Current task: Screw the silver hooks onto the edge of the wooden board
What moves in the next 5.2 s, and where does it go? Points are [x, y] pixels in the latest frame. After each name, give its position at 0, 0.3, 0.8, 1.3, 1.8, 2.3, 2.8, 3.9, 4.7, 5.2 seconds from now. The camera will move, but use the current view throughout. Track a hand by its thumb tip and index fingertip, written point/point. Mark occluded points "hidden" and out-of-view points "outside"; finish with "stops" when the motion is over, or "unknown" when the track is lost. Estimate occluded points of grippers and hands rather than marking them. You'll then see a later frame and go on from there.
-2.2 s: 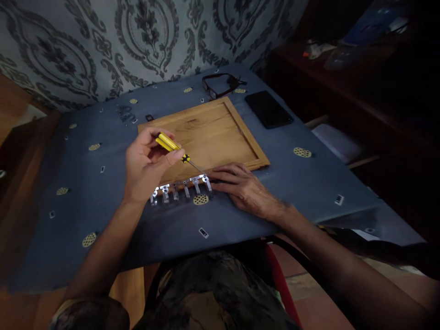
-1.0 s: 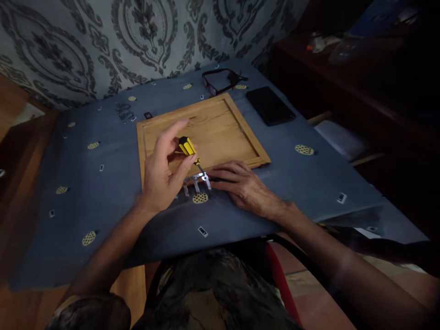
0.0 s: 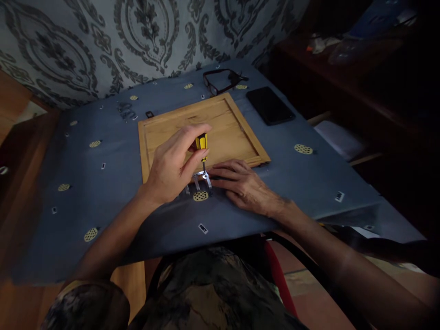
yellow and black screwdriver: [203, 150] [202, 149] [202, 150] [202, 149] [202, 149] [201, 147] [196, 144] [204, 150] stops
right hand: [225, 187]/[205, 185] [209, 193]/[205, 186] [209, 188]/[206, 186] stops

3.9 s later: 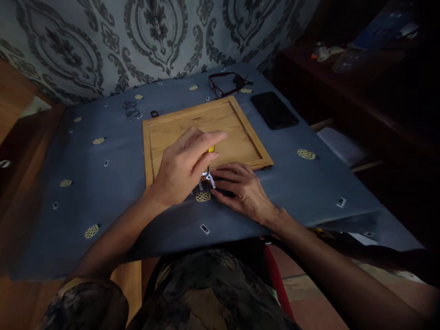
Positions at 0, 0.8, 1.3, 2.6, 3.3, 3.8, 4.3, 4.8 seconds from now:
left hand: [213, 150]/[227, 138] [213, 151]/[225, 137] [216, 152]/[225, 140] [214, 150]/[220, 136] [213, 151]/[216, 132] [213, 152]/[224, 137] [210, 144]/[219, 128] [209, 150]/[220, 137]

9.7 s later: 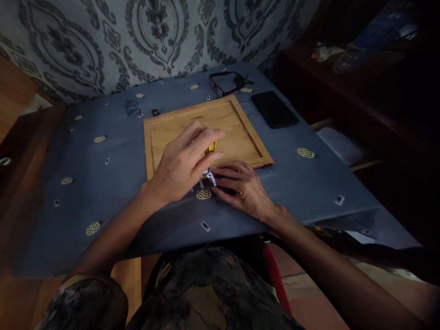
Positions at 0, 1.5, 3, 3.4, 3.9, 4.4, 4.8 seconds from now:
left hand: [217, 151]/[226, 139] [211, 149]/[224, 137] [209, 146]/[223, 133] [211, 148]/[222, 136] [216, 150]/[226, 139] [218, 151]/[225, 140] [211, 150]/[224, 136]

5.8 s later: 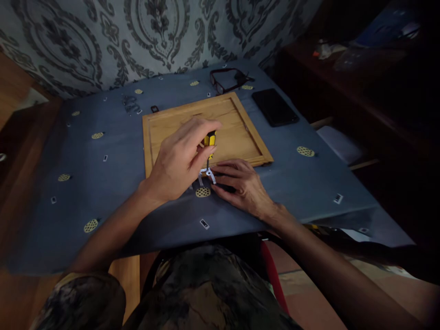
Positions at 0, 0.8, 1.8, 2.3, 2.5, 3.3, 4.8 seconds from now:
yellow and black screwdriver: [210, 144] [215, 147] [204, 137] [212, 144] stops
left hand: [210, 145]/[223, 132] [219, 149]/[227, 138] [206, 138]/[218, 122] [213, 146]/[225, 134] [213, 147]/[227, 136] stops

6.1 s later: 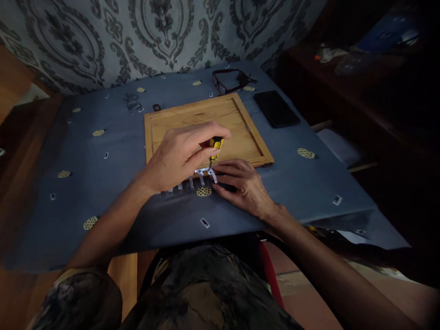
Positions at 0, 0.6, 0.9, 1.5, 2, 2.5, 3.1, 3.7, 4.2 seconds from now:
yellow and black screwdriver: [215, 147] [212, 142] [215, 144] [215, 146] [219, 147] [216, 146] [216, 146] [197, 142] [196, 145]
left hand: [215, 148]/[231, 142] [217, 143]/[226, 134] [216, 147]/[227, 135] [219, 148]/[227, 137] [218, 148]/[234, 139] [219, 148]/[231, 138] [218, 145]/[236, 137] [201, 144]/[208, 126] [199, 146]/[207, 132]

